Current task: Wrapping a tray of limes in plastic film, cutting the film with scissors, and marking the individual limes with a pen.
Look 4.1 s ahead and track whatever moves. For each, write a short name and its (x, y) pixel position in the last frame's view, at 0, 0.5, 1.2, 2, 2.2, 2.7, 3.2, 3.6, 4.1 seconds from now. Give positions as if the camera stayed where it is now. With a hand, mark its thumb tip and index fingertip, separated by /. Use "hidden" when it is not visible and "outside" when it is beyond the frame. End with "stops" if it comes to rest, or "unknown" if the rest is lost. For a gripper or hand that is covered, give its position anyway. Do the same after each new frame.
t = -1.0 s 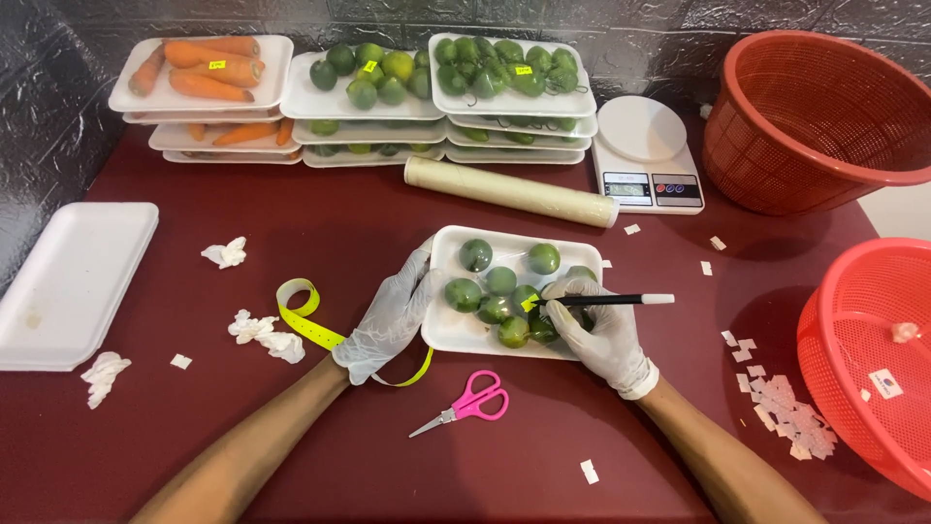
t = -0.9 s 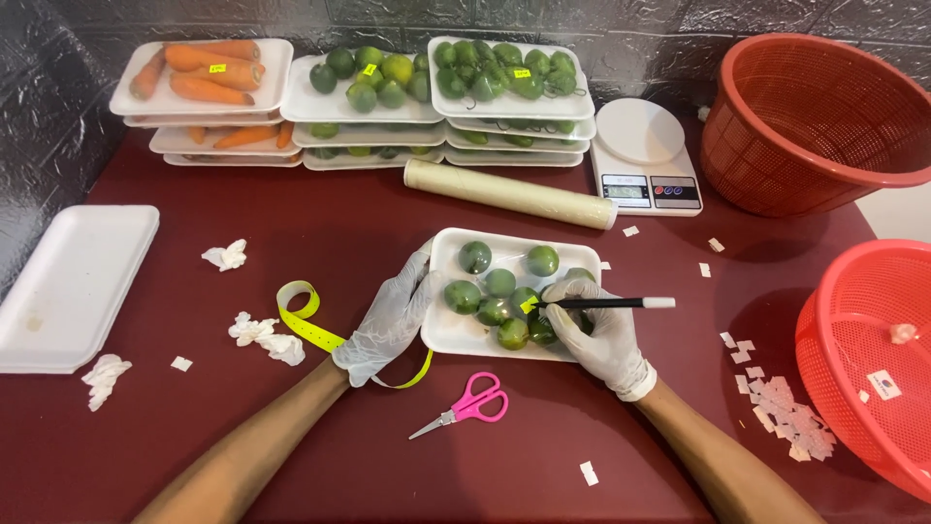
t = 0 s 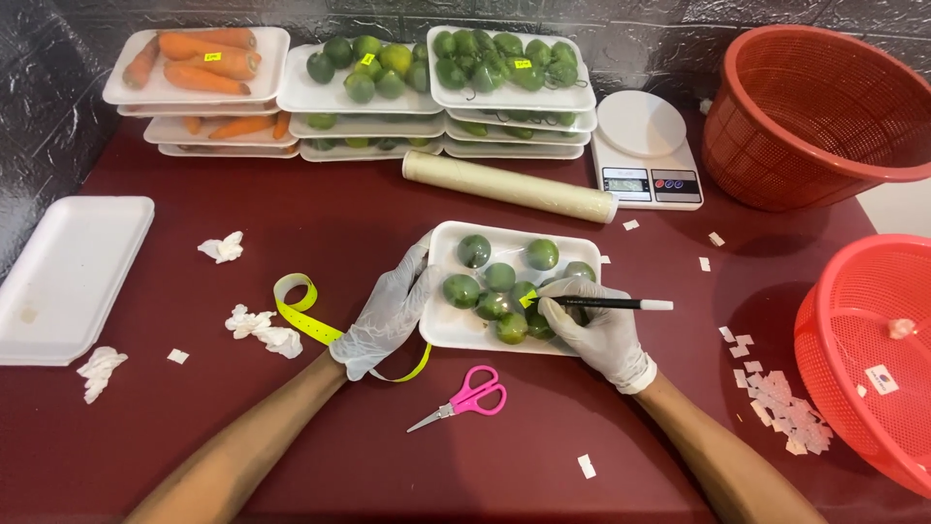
black marker pen with white cap: (605, 303) (594, 302) (600, 299) (604, 297) (625, 287) (589, 333) (559, 362) (578, 361) (560, 375)
left hand: (436, 265)/(444, 227) (438, 265)/(445, 228) (437, 265)/(444, 229) (439, 263)/(445, 229) (435, 269)/(439, 237) (424, 274)/(419, 228) (490, 347)/(488, 328) (492, 342)/(488, 320) (503, 376)/(504, 357)
right hand: (532, 298)/(534, 298) (531, 300)/(533, 300) (534, 295)/(536, 297) (536, 293)/(537, 295) (559, 279)/(560, 284) (531, 310)/(538, 295) (509, 351)/(511, 345) (527, 348)/(530, 333) (506, 366)/(514, 374)

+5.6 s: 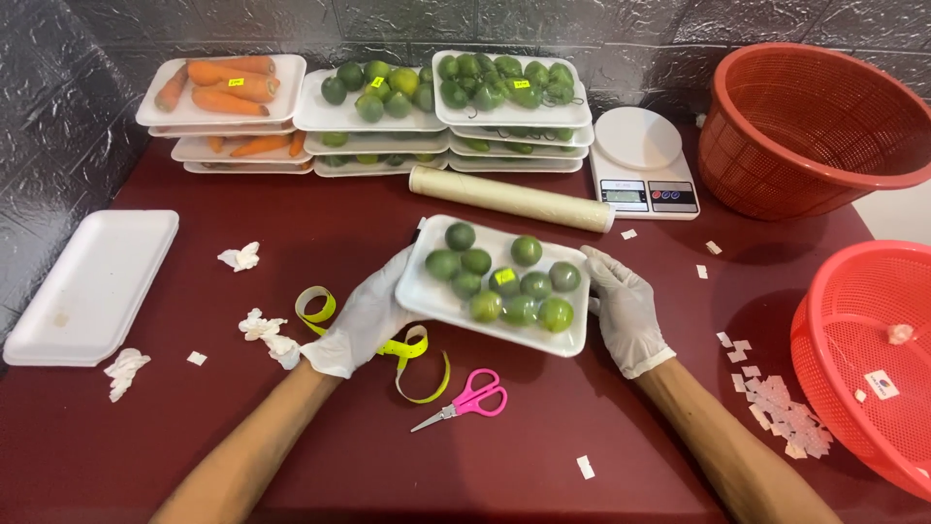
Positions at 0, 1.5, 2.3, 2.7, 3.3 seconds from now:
white foam tray of limes wrapped in film: (495, 285) (342, 64) (355, 65) stops
left hand: (410, 246)/(443, 244) (248, 72)/(281, 58) (328, 106)/(303, 85) (331, 105)/(290, 111) (276, 103)/(274, 109)
right hand: (582, 257)/(578, 248) (537, 292)/(525, 293) (536, 296)/(523, 298) (532, 298)/(525, 301) (542, 294)/(534, 300)

